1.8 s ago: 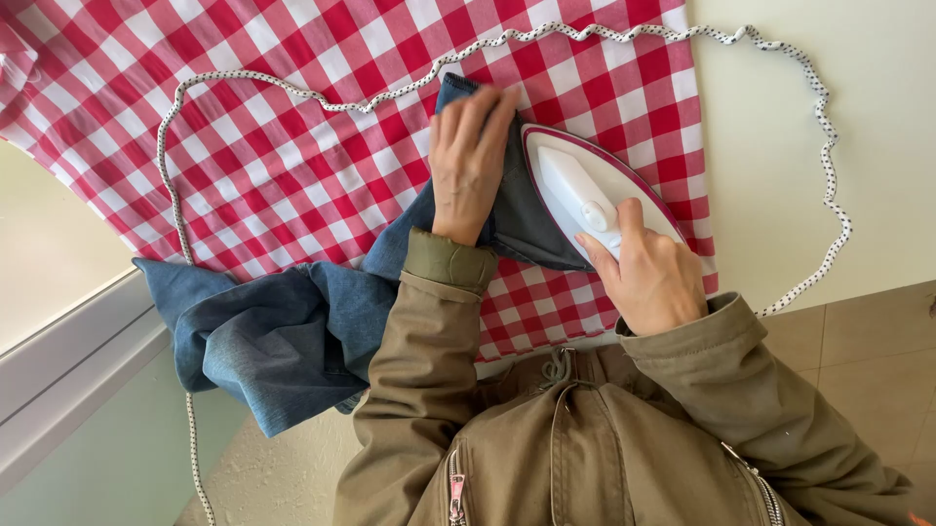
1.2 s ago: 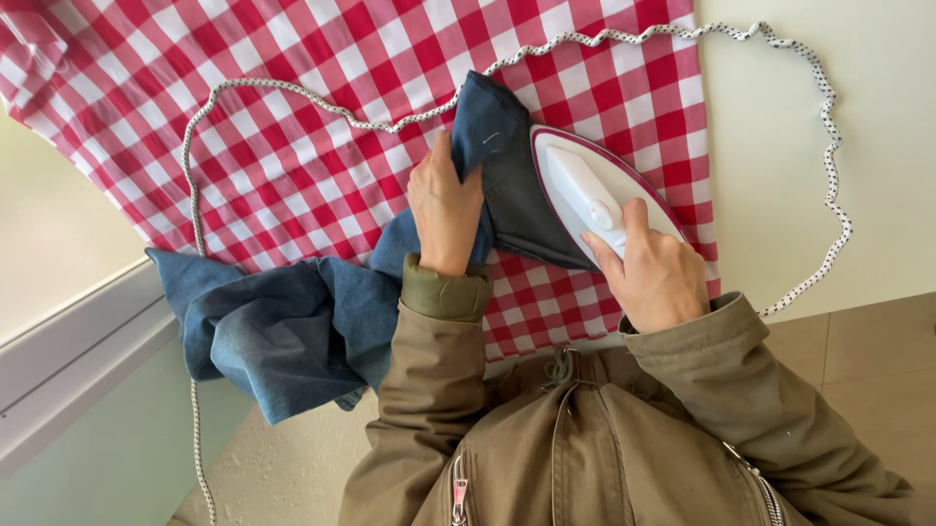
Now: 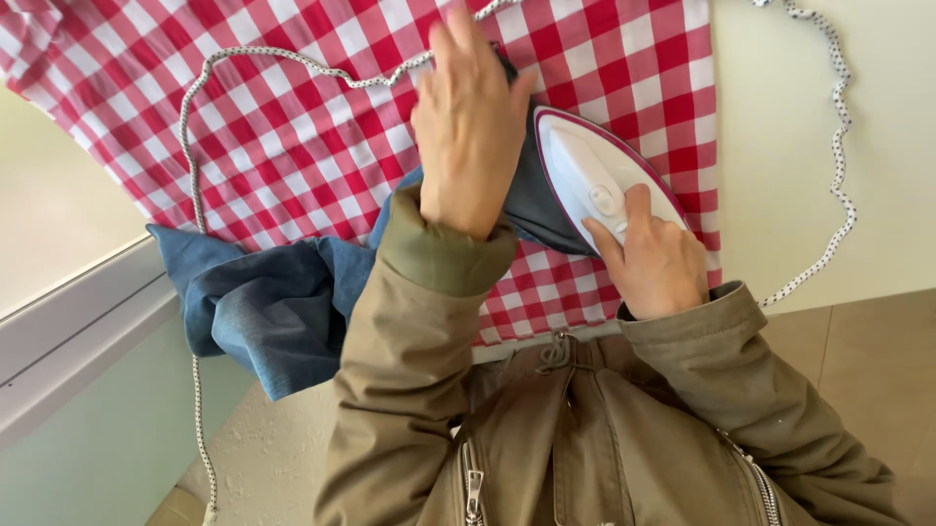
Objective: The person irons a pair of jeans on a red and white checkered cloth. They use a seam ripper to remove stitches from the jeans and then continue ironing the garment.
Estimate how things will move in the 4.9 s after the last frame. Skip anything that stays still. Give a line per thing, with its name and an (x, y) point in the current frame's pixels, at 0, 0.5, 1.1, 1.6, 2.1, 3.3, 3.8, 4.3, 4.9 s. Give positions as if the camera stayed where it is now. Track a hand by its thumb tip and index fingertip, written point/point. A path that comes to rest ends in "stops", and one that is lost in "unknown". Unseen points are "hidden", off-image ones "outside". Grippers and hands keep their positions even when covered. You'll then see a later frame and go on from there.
white and magenta iron: (605, 188) (632, 208) (639, 209) (622, 199) (602, 184) (601, 191) (596, 186) (588, 178) (698, 165)
blue jeans: (358, 266) (452, 246) (457, 247) (454, 245) (448, 247) (443, 248) (445, 252) (446, 252) (464, 263)
left hand: (535, 76)/(458, 15) (430, 110)/(430, 35) (518, 109)/(525, 107) (506, 111)/(526, 90) (500, 107)/(518, 87) (506, 117)/(517, 102) (501, 112)/(516, 95) (500, 112)/(512, 95) (493, 128)/(464, 72)
right hand: (590, 221)/(631, 205) (582, 230)/(627, 215) (610, 252)/(653, 240) (604, 248)/(645, 236) (596, 233)/(635, 218) (595, 234)/(637, 220) (594, 229)/(637, 206) (588, 218)/(633, 195) (685, 164)/(728, 125)

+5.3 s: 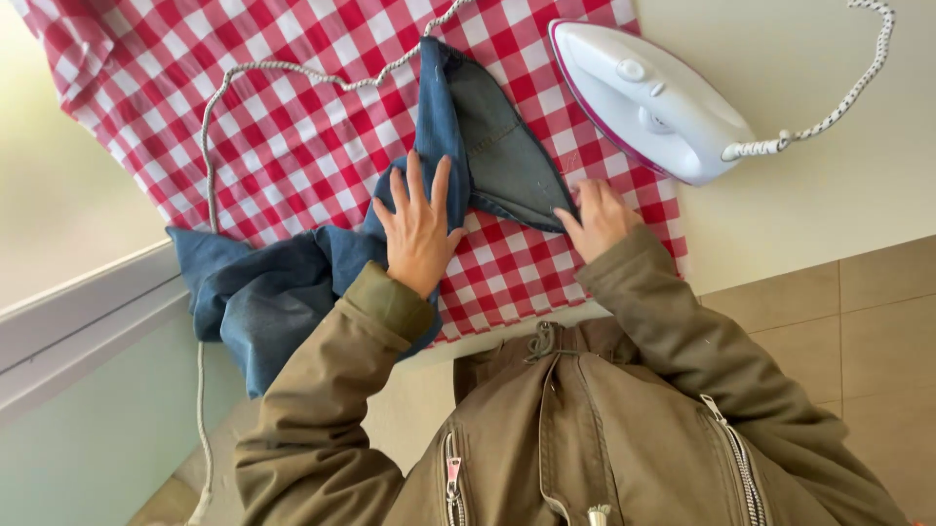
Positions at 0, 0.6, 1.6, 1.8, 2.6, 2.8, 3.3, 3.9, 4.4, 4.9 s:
blue jeans: (377, 241) (420, 278) (444, 253) (437, 240) (401, 236) (409, 235) (408, 232) (396, 233) (416, 237) (431, 233)
left hand: (461, 233)/(443, 155) (401, 270)/(417, 249) (438, 199)/(443, 179) (420, 160)/(422, 143) (474, 263)/(495, 252) (509, 255)/(501, 243) (499, 295)/(487, 257) (451, 258)/(464, 235) (536, 263)/(527, 252) (565, 239)/(577, 231)
right hand: (558, 210)/(578, 187) (573, 277)/(587, 274) (559, 251)/(567, 237) (563, 265)/(562, 245) (591, 242)/(596, 228) (576, 247)/(578, 223) (543, 294)/(517, 265) (557, 248)/(542, 245) (555, 257)/(575, 236) (570, 266)/(589, 249)

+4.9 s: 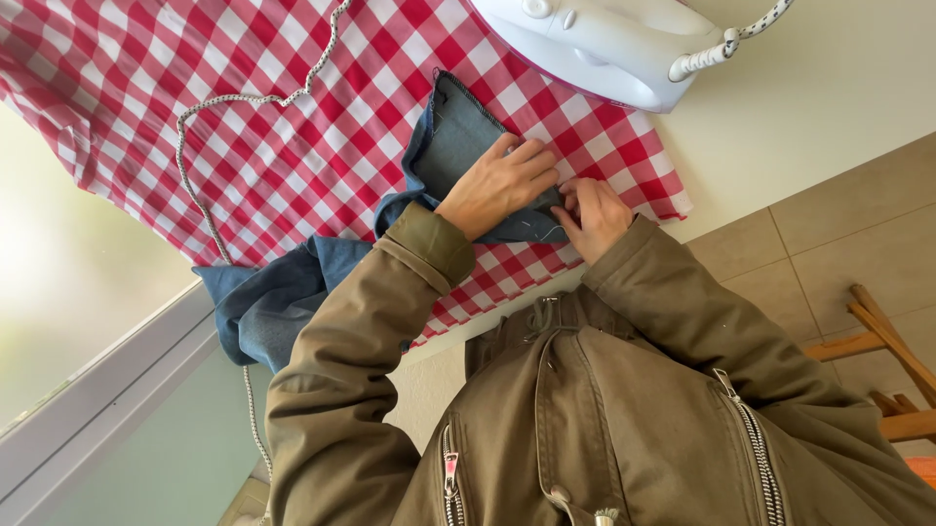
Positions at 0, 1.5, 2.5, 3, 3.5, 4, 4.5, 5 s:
white and magenta iron: (585, 39) (563, 49) (653, 219) (647, 215) (647, 206) (644, 203) (637, 196) (633, 192)
blue jeans: (398, 209) (398, 209) (397, 207) (399, 206) (476, 215) stops
left hand: (536, 186)/(547, 175) (528, 197)/(545, 182) (516, 185)/(535, 174) (514, 176)/(525, 160) (528, 146)/(519, 150) (525, 147)/(520, 145) (523, 143)/(523, 143) (510, 127)/(511, 128)
right hand: (553, 213)/(568, 190) (556, 54)/(584, 30) (631, 252)/(662, 231) (625, 245)/(658, 231) (623, 239)/(660, 224) (620, 235)/(662, 224) (611, 231)/(652, 218) (607, 227)/(650, 216)

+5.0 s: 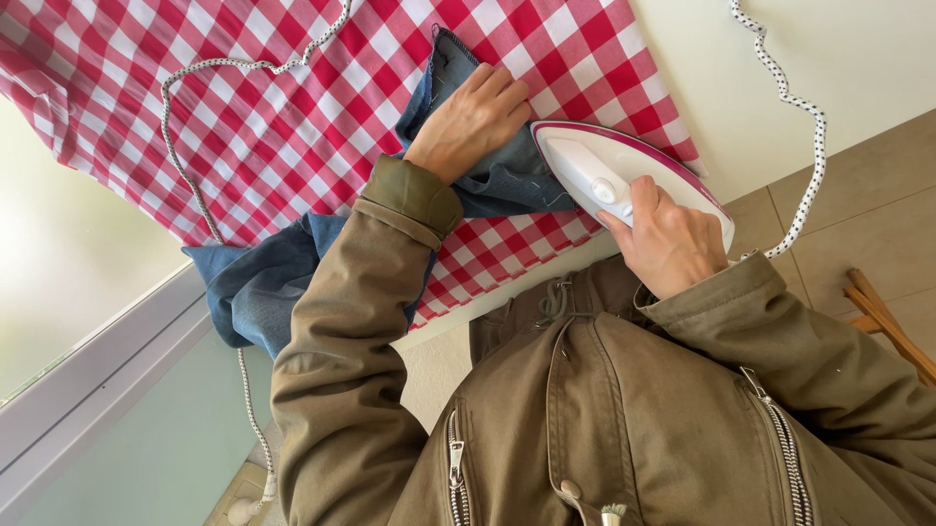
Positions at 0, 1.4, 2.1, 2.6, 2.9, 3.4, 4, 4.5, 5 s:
white and magenta iron: (629, 183) (615, 170) (612, 164) (614, 158) (609, 154) (603, 157) (597, 151) (604, 159) (623, 180)
blue jeans: (471, 193) (467, 197) (468, 198) (469, 197) (467, 198) (448, 205) (447, 203) (450, 204) (454, 206)
left hand: (507, 108)/(509, 109) (489, 95)/(493, 87) (480, 83)/(490, 85) (479, 81)/(486, 82) (477, 82)/(486, 80) (457, 78)/(453, 60) (474, 89)/(488, 86) (473, 83)/(476, 84) (499, 106)/(503, 105)
right hand: (600, 217)/(644, 208) (586, 204)/(629, 192) (582, 199)/(626, 185) (581, 194)/(626, 179) (574, 192)/(620, 177) (573, 190)/(614, 173) (567, 187)/(610, 172) (578, 195)/(618, 180) (597, 213)/(637, 200)

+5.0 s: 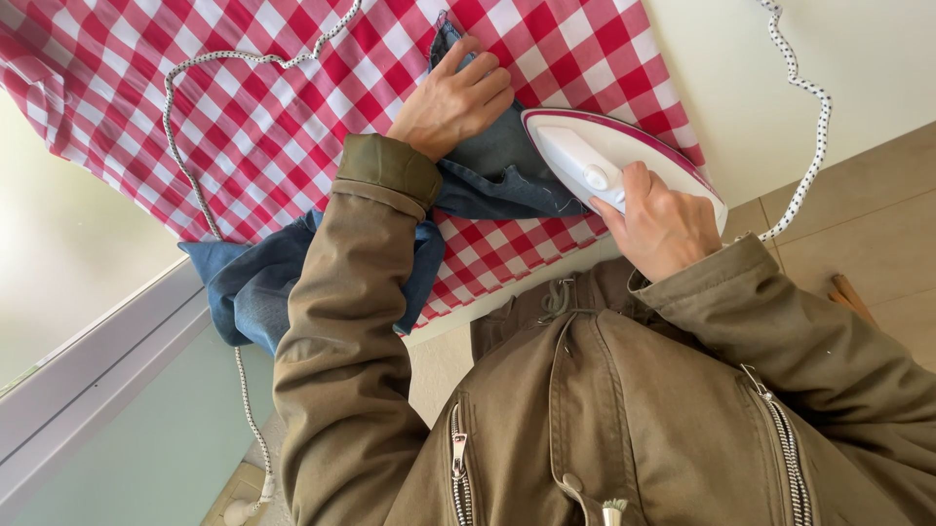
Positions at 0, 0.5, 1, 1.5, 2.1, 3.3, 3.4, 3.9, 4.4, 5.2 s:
white and magenta iron: (620, 169) (619, 170) (617, 163) (618, 160) (612, 152) (598, 141) (595, 137) (585, 131) (577, 124) (570, 118)
left hand: (496, 91)/(500, 90) (500, 102)/(511, 95) (500, 101)/(508, 90) (495, 93)/(508, 83) (483, 83)/(495, 76) (479, 75)/(486, 64) (477, 76)/(487, 62) (464, 67)/(473, 53) (455, 68)/(467, 48) (450, 62)/(460, 41)
right hand: (593, 203)/(634, 191) (591, 204)/(634, 191) (589, 198)/(632, 187) (586, 195)/(632, 183) (580, 188)/(625, 172) (568, 173)/(611, 153) (565, 170)/(607, 149) (557, 165)/(600, 141) (548, 158)/(591, 134) (543, 150)/(585, 124)

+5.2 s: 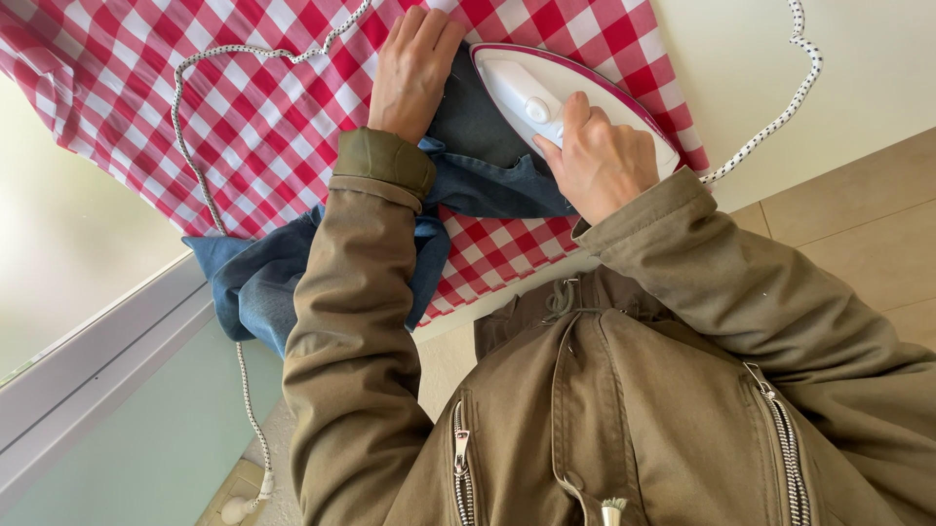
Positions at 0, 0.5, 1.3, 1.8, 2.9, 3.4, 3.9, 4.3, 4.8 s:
white and magenta iron: (566, 107) (558, 100) (558, 93) (556, 93) (544, 92) (547, 91) (524, 81) (500, 93) (498, 74)
blue jeans: (443, 186) (440, 187) (433, 184) (439, 186) (443, 191) (445, 193) (429, 192) (428, 208) (442, 190)
left hand: (446, 50)/(456, 28) (437, 48)/(443, 32) (375, 8)/outside (448, 18)/(434, 24) (431, 8)/(422, 9) (429, 2)/(421, 6) outside (367, 12)/(364, 12) (355, 1)/(351, 4)
right hand: (539, 139)/(581, 113) (530, 135)/(572, 106) (529, 130)/(571, 95) (527, 129)/(570, 100) (519, 123)/(560, 85) (524, 119)/(566, 89) (509, 97)/(546, 68) (495, 104)/(528, 62) (487, 85)/(521, 62)

